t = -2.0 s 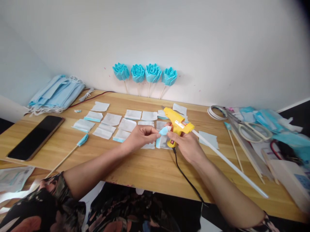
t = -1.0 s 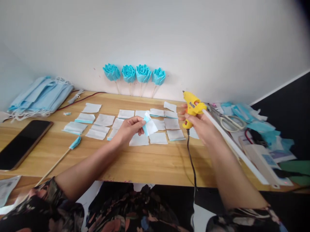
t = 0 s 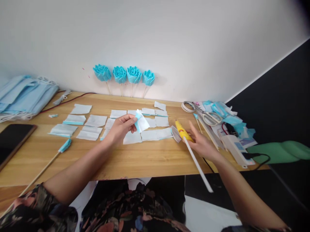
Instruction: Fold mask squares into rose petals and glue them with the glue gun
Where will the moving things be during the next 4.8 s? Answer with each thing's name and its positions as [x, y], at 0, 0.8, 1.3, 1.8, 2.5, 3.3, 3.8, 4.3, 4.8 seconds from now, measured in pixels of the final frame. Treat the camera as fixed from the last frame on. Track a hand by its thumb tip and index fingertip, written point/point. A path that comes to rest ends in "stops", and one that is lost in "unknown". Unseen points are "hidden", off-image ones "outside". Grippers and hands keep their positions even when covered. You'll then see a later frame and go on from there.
yellow hot glue gun: [183, 132] [186, 122] stops
folded blue and white mask petal: [141, 122] [151, 139] [147, 128] [140, 131] [146, 127] [141, 129] stops
white mask square: [175, 135] [169, 150] stops
left hand: [138, 118]/[137, 123] [150, 135]/[147, 138] [145, 123]/[141, 131] [142, 120]/[136, 129] [145, 128]/[138, 133] [142, 122]/[140, 126] [140, 119]/[138, 123] [140, 118]/[140, 119] [137, 118]/[135, 122]
right hand: [182, 138]/[187, 120] [186, 129]/[194, 111] [165, 121]/[160, 112] [145, 125]/[139, 115] [150, 119]/[150, 122] [151, 117]/[145, 119] [146, 122]/[149, 129] [147, 123]/[149, 130] [145, 124]/[148, 132]

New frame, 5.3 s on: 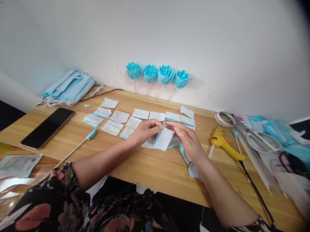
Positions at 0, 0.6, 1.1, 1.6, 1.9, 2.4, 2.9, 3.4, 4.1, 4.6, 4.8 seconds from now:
folded blue and white mask petal: [163, 139] [164, 144] [165, 140] [166, 141] [164, 140] [163, 138] [163, 136] [163, 136] [166, 132] stops
left hand: [166, 127]/[161, 131] [169, 132]/[163, 137] [166, 136]/[161, 142] [167, 136]/[162, 143] [165, 133]/[162, 140] [166, 132]/[164, 139] [164, 130]/[163, 138] [165, 126]/[164, 136] [166, 127]/[164, 134] [166, 129]/[163, 135] [166, 130]/[164, 134]
right hand: [173, 127]/[166, 124] [168, 132]/[170, 137] [175, 126]/[168, 130] [170, 131]/[169, 134] [170, 132]/[166, 133] [170, 131]/[166, 133] [172, 130]/[167, 131] [172, 131]/[166, 131] [171, 127]/[169, 129] [168, 131]/[168, 131] [170, 129]/[168, 130]

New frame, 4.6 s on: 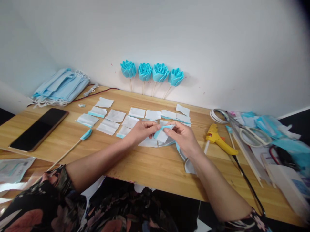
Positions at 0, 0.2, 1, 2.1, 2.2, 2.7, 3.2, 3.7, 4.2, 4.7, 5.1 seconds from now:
folded blue and white mask petal: [163, 133] [163, 132] [163, 128] [160, 119] [160, 119] [162, 121] [163, 120] [162, 122] [162, 123] [163, 127] [166, 126]
left hand: [162, 127]/[159, 133] [162, 128]/[160, 132] [161, 125]/[157, 131] [157, 119]/[157, 120] [158, 119]/[158, 119] [159, 123]/[163, 121] [160, 126]/[166, 122] [162, 128]/[166, 126] [162, 129]/[163, 133] [162, 132]/[160, 139] [160, 124]/[159, 129]
right hand: [163, 129]/[164, 129] [165, 127]/[164, 128] [166, 127]/[167, 133] [170, 126]/[167, 113] [170, 126]/[166, 113] [164, 129]/[160, 131] [167, 125]/[167, 127] [167, 125]/[168, 127] [166, 126]/[167, 129] [164, 128]/[165, 129] [168, 125]/[169, 129]

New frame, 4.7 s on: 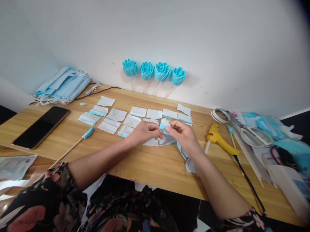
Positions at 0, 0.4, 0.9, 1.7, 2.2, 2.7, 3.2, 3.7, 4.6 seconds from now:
yellow hot glue gun: [217, 137] [217, 137] [217, 137] [237, 132] [207, 129] [199, 132] [200, 133] [202, 143] [216, 139]
folded blue and white mask petal: [165, 126] [167, 125] [165, 124] [165, 121] [163, 119] [164, 120] [164, 120] [161, 118] [165, 122]
left hand: [163, 131]/[162, 138] [161, 123]/[160, 128] [163, 126]/[158, 131] [163, 123]/[157, 129] [162, 120]/[156, 127] [162, 121]/[157, 128] [162, 122]/[157, 129] [159, 118]/[155, 124] [163, 123]/[157, 131]
right hand: [165, 127]/[166, 128] [169, 124]/[170, 129] [214, 111]/[209, 110] [231, 135]/[230, 125] [211, 129]/[195, 139] [200, 132]/[191, 146] [200, 134]/[197, 152] [199, 148]/[195, 158] [203, 138]/[201, 121]

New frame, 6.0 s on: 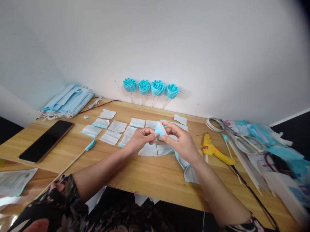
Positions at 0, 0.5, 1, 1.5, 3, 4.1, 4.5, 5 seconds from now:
folded blue and white mask petal: [160, 130] [162, 135] [165, 138] [163, 142] [162, 138] [163, 137] [164, 137] [161, 132]
right hand: [162, 134]/[161, 124] [167, 133]/[166, 119] [164, 136]/[165, 120] [164, 135]/[166, 120] [165, 133]/[166, 119] [198, 153]/[194, 142] [166, 147]/[169, 133] [222, 160]/[217, 142]

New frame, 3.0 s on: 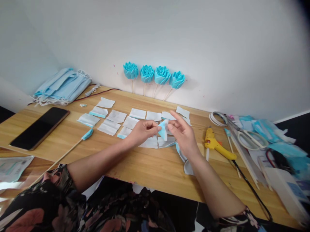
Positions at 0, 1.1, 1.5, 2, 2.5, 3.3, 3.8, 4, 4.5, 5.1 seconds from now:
yellow hot glue gun: [213, 142] [213, 142] [213, 142] [212, 142] [233, 142] [201, 155] [200, 154] [200, 154] [213, 153] [223, 147]
left hand: [162, 128]/[157, 133] [162, 127]/[160, 131] [164, 130]/[162, 132] [160, 121]/[157, 128] [159, 121]/[157, 129] [163, 130]/[160, 137] [164, 130]/[159, 136] [164, 129]/[158, 136] [161, 124]/[155, 133] [161, 123]/[158, 133]
right hand: [168, 125]/[169, 110] [201, 147]/[198, 136] [168, 140]/[173, 125] [224, 155]/[220, 137] [226, 145]/[222, 141] [193, 155]/[189, 142] [190, 154]/[188, 141] [190, 155]/[188, 141] [203, 155]/[211, 136] [212, 149]/[215, 131]

